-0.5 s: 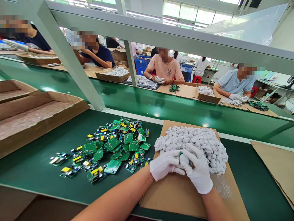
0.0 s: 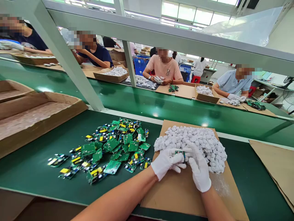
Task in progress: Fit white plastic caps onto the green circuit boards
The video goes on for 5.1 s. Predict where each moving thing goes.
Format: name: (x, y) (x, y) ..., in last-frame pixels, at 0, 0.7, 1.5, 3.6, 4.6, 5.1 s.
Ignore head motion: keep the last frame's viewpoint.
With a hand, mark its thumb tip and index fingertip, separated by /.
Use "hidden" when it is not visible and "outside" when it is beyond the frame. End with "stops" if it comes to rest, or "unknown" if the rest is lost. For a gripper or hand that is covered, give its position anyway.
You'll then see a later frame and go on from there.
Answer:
green circuit board: (180, 154) (182, 154) (183, 154) (158, 119) (139, 116) (139, 116)
white plastic cap: (180, 158) (182, 159) hidden (156, 117) (139, 114) (139, 114)
green circuit board: (147, 133) (147, 133) (147, 133) hidden (172, 144) (184, 159)
left hand: (186, 157)/(185, 159) (188, 159)/(191, 157) (185, 156)/(189, 157) (165, 126)/(160, 123) (165, 145)/(177, 144) (179, 157)/(186, 155)
right hand: (187, 159)/(187, 144) (184, 155)/(179, 148) (184, 157)/(181, 146) (186, 153)/(186, 150) (182, 159)/(181, 158) (192, 148)/(188, 149)

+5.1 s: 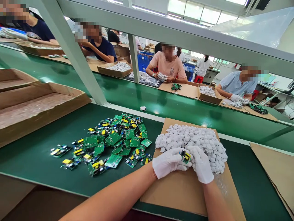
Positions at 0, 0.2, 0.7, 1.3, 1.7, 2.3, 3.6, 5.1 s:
green circuit board: (186, 157) (185, 154) (185, 154) (185, 154) (184, 154) (184, 151) (194, 166) (182, 154)
left hand: (182, 155)/(188, 153) (183, 157)/(187, 152) (184, 157)/(188, 147) (183, 154)/(187, 146) (182, 150)/(186, 145) (180, 151)/(185, 148) (189, 167)/(191, 158) (188, 159)/(190, 151)
right hand: (194, 147)/(189, 148) (199, 148)/(196, 146) (199, 149)/(193, 146) (199, 150)/(193, 154) (201, 149)/(194, 149) (199, 152)/(194, 150) (198, 205)/(202, 181) (190, 162)/(189, 155)

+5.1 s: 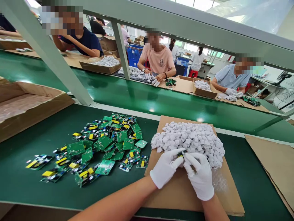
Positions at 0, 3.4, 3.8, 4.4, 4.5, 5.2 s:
green circuit board: (181, 156) hidden (187, 164) (186, 162) (187, 163) (186, 158)

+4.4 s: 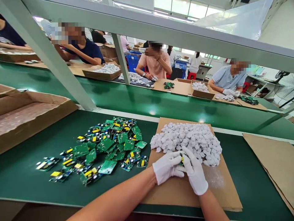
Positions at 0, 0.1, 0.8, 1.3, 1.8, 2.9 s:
green circuit board: (182, 160) (183, 160) (183, 156) (184, 153) (184, 156) (183, 153)
right hand: (185, 157)/(184, 147) (190, 157)/(188, 144) (188, 154)/(181, 149) (188, 155)/(182, 148) (185, 157)/(180, 151) (187, 158)/(182, 148)

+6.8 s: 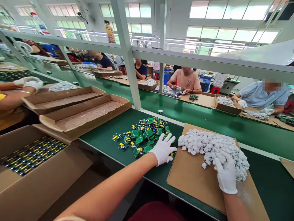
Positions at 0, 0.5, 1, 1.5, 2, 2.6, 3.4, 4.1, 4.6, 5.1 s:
green circuit board: (171, 155) (190, 141) (197, 146) (199, 148) (200, 145) (199, 148) (202, 150) (199, 150) (205, 151) (202, 148)
left hand: (173, 160)/(176, 150) (195, 144)/(195, 139) (202, 152)/(202, 141) (204, 152)/(203, 144) (203, 145)/(204, 144) (204, 153)/(204, 148) (205, 154)/(206, 145) (209, 153)/(206, 155) (206, 148)/(206, 155) (208, 148)/(206, 153)
right hand: (218, 157)/(220, 151) (209, 155)/(208, 151) (208, 154)/(207, 154) (212, 152)/(208, 152) (213, 151)/(210, 150) (215, 153)/(214, 147) (209, 156)/(209, 152) (201, 156)/(200, 148) (202, 154)/(207, 144) (203, 155)/(201, 148)

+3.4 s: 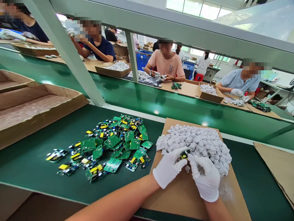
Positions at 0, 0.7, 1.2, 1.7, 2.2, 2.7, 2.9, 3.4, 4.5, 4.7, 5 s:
left hand: (187, 161)/(189, 148) (192, 162)/(189, 162) (189, 156)/(188, 162) (191, 157)/(189, 160) (189, 156)/(189, 161) (194, 163)/(195, 162) (193, 161)/(194, 162) (191, 157)/(193, 161) (189, 156)/(191, 157) (190, 156)/(190, 159) (188, 155)/(192, 162)
right hand: (192, 161)/(193, 157) (183, 164)/(182, 155) (185, 160)/(190, 146) (186, 160)/(183, 154) (186, 161)/(189, 146) (190, 159)/(185, 150) (190, 160)/(187, 149) (190, 161)/(187, 147) (191, 163)/(189, 151) (188, 160)/(189, 148) (189, 158)/(187, 148)

